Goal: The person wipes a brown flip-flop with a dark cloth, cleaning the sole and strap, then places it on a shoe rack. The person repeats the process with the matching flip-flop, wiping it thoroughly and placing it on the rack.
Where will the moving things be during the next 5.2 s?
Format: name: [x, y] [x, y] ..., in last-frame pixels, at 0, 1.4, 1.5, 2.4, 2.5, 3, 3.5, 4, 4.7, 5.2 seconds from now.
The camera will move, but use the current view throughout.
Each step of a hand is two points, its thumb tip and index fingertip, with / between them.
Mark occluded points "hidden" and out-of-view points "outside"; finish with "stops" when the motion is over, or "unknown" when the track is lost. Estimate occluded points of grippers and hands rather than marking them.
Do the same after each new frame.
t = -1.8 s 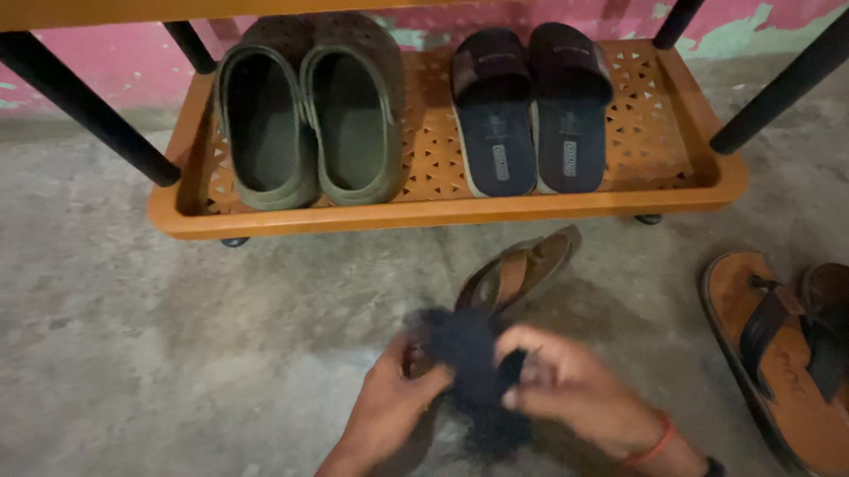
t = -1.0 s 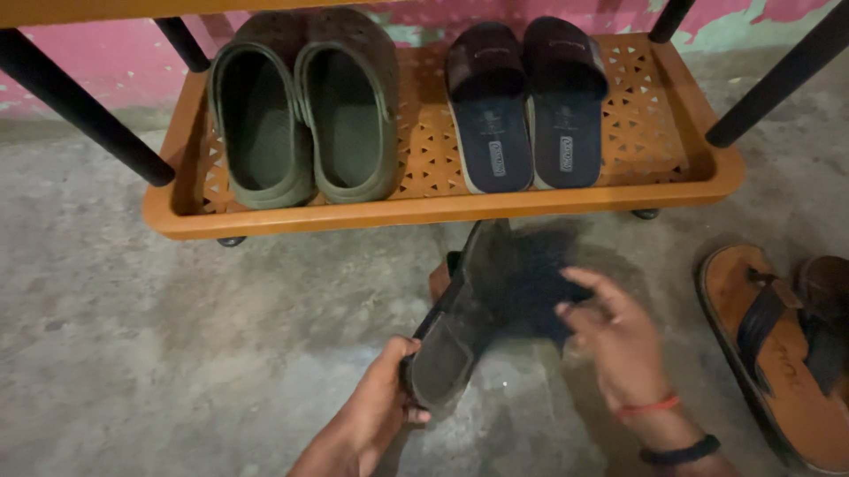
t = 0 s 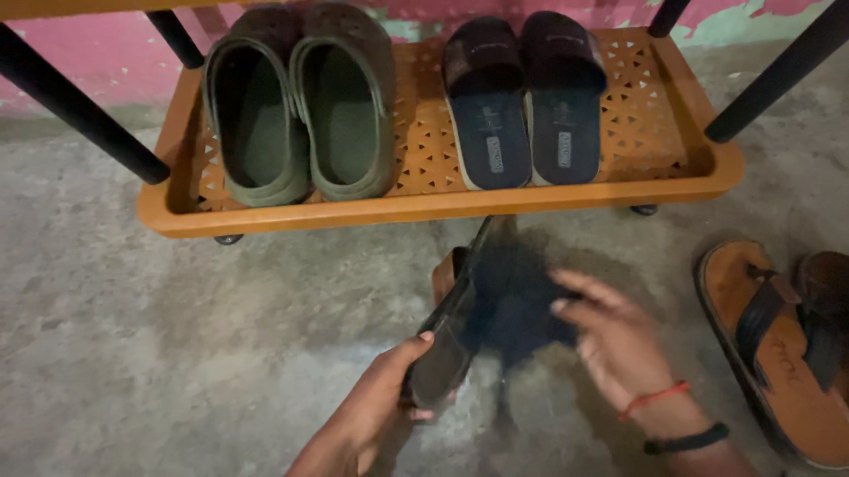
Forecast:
brown flip-flop: [451, 315] [448, 303] [447, 303] [476, 300] [482, 289] [473, 304] [482, 305] [457, 317] [483, 307] [532, 311]
dark cloth: [517, 302] [487, 390] [480, 405] [551, 296] [469, 375] [539, 309] [545, 282] [504, 328] [547, 309] [585, 305]
left hand: [422, 338]/[446, 362] [387, 321]/[418, 333] [384, 323]/[418, 336] [429, 327]/[436, 315] [425, 334]/[427, 318] [420, 337]/[392, 288] [443, 349]/[430, 313] [442, 354]/[417, 293] [483, 384]/[418, 265] [500, 401]/[526, 329]
right hand: [564, 309]/[558, 278] [538, 348]/[521, 325] [526, 376]/[501, 355] [577, 315]/[576, 297] [529, 364]/[512, 338] [567, 316]/[559, 292] [560, 301]/[567, 263] [537, 332]/[532, 296] [574, 330]/[569, 295] [618, 293]/[622, 267]

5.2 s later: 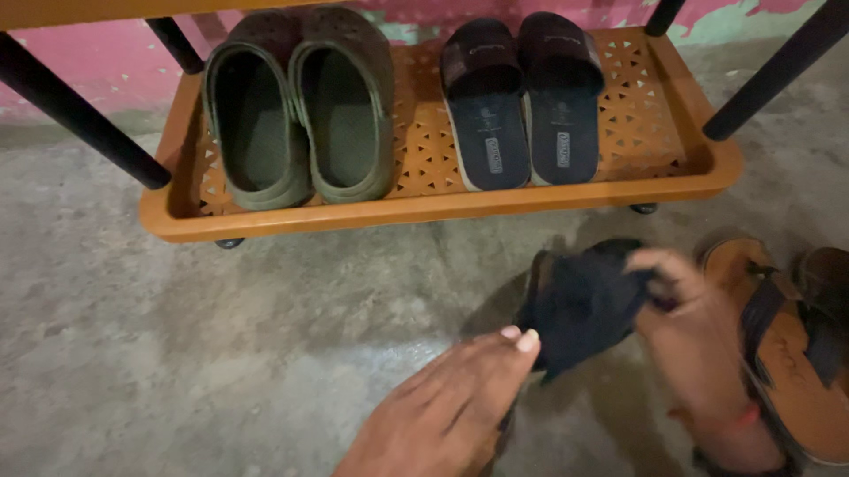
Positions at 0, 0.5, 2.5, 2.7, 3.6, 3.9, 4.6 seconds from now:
brown flip-flop: [533, 311] [534, 315] [482, 320] [492, 307] [494, 307] [492, 316] [468, 296]
dark cloth: [586, 305] [592, 289] [523, 317] [463, 374] [485, 366] [490, 336] [556, 300]
left hand: [502, 402]/[528, 330] [477, 405]/[512, 353] [452, 393]/[423, 287] [446, 394]/[415, 289] [441, 406]/[414, 312] [436, 388]/[412, 307] [421, 329]/[396, 311]
right hand: [619, 293]/[623, 266] [636, 302]/[627, 265] [533, 340]/[532, 334] [513, 383]/[496, 349] [501, 383]/[491, 370] [527, 360]/[520, 331] [565, 325]/[561, 294]

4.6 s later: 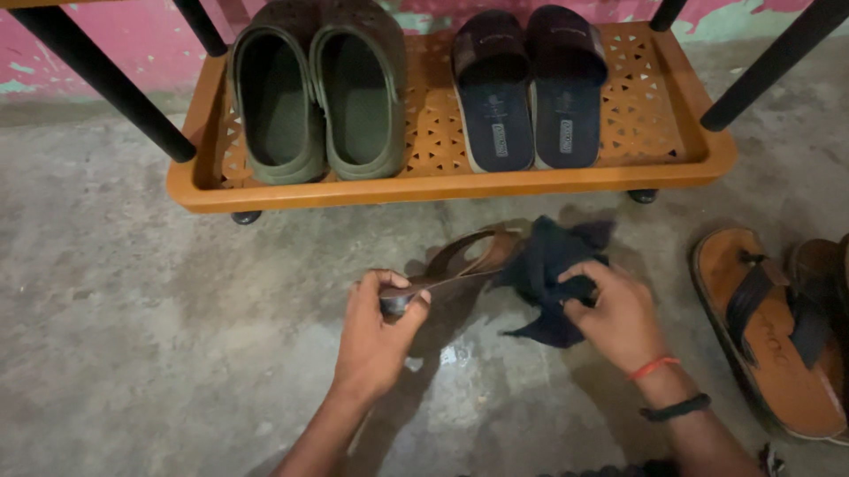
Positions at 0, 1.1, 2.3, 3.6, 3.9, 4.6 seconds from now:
brown flip-flop: [471, 272] [460, 276] [469, 275] [469, 290] [473, 286] [484, 298]
dark cloth: [554, 278] [561, 313] [583, 286] [565, 238] [543, 315] [568, 282]
left hand: [426, 300]/[402, 284] [415, 307]/[400, 278] [431, 313]/[414, 273] [437, 352]/[425, 266] [436, 358]/[423, 280] [438, 364]/[423, 287]
right hand: [562, 302]/[559, 273] [572, 314]/[562, 283] [606, 282]/[606, 252] [535, 315]/[517, 276] [578, 319]/[553, 301] [610, 275]/[597, 252]

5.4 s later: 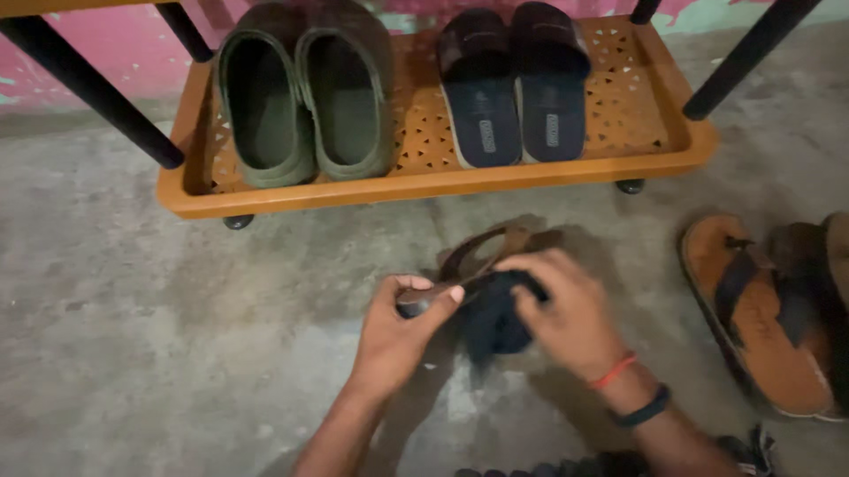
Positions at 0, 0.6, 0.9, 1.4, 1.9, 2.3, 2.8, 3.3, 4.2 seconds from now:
brown flip-flop: [475, 273] [473, 265] [473, 269] [469, 266] [483, 311] [459, 295] [470, 292] [492, 290] [475, 287]
dark cloth: [499, 315] [485, 281] [539, 276] [538, 280] [554, 302] [497, 289] [509, 280] [553, 278] [547, 266]
left hand: [453, 290]/[427, 287] [458, 299]/[437, 282] [451, 285]/[426, 274] [375, 255]/[399, 276] [389, 272]/[423, 314] [424, 291]/[422, 278] [449, 333]/[394, 248] [463, 334]/[416, 289] [442, 302]/[394, 305]
right hand: [520, 287]/[509, 259] [503, 314]/[476, 267] [562, 282]/[551, 244] [559, 272]/[547, 238] [558, 277]/[554, 253] [503, 331]/[483, 283] [521, 308]/[495, 270] [557, 312]/[559, 251] [559, 293]/[555, 250]

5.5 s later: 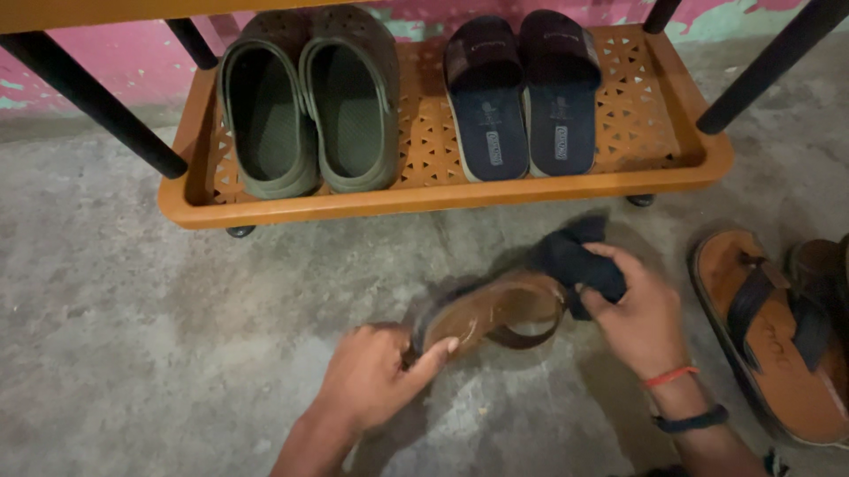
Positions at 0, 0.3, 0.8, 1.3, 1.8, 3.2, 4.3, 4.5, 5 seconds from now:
brown flip-flop: [491, 313] [471, 305] [490, 306] [487, 294] [484, 291] [477, 295] [470, 283] [477, 288] [481, 296]
dark cloth: [578, 265] [567, 297] [527, 377] [577, 284] [573, 282] [493, 364] [495, 394] [584, 264] [561, 275]
left hand: [451, 348]/[400, 372] [419, 331]/[394, 355] [422, 375]/[403, 291] [450, 343]/[408, 292] [447, 315]/[416, 296] [422, 320]/[451, 341] [436, 369]/[412, 289] [440, 378]/[420, 290] [439, 381]/[425, 286]
right hand: [586, 291]/[592, 247] [578, 324]/[569, 283] [566, 376]/[527, 352] [589, 310]/[582, 270] [586, 295]/[581, 262] [522, 361]/[495, 323] [522, 380]/[499, 356] [576, 285]/[580, 253] [574, 287]/[565, 256]

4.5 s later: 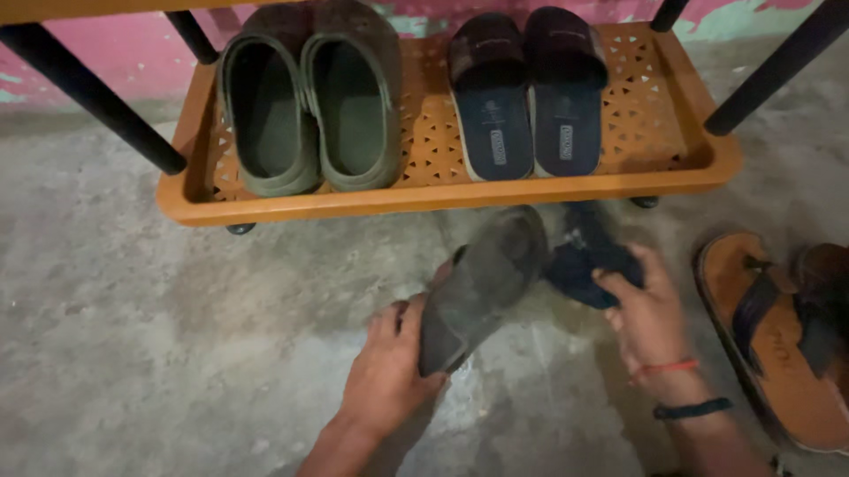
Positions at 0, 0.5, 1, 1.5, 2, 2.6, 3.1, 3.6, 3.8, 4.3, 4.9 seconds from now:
brown flip-flop: [480, 289] [484, 297] [495, 290] [483, 294] [493, 314] [477, 352] [493, 317] [477, 302] [466, 281] [450, 237] [444, 256]
dark cloth: [589, 265] [566, 276] [494, 314] [494, 307] [493, 329] [521, 383] [555, 335] [539, 309] [526, 296] [506, 275] [500, 285]
left hand: [442, 380]/[421, 291] [441, 383]/[427, 286] [440, 379]/[426, 291] [432, 379]/[413, 304] [436, 402]/[428, 312] [490, 355]/[455, 334] [465, 324]/[437, 333] [449, 306]/[417, 308] [440, 284]/[407, 283] [444, 251]/[387, 203] [433, 258]/[396, 246]
right hand: [580, 286]/[585, 254] [579, 288]/[570, 257] [544, 314]/[529, 289] [497, 359]/[481, 307] [519, 366]/[482, 319] [532, 341]/[536, 326] [565, 285]/[582, 276] [567, 322]/[559, 265] [561, 280]/[552, 244] [526, 285]/[522, 233] [515, 296]/[508, 239]

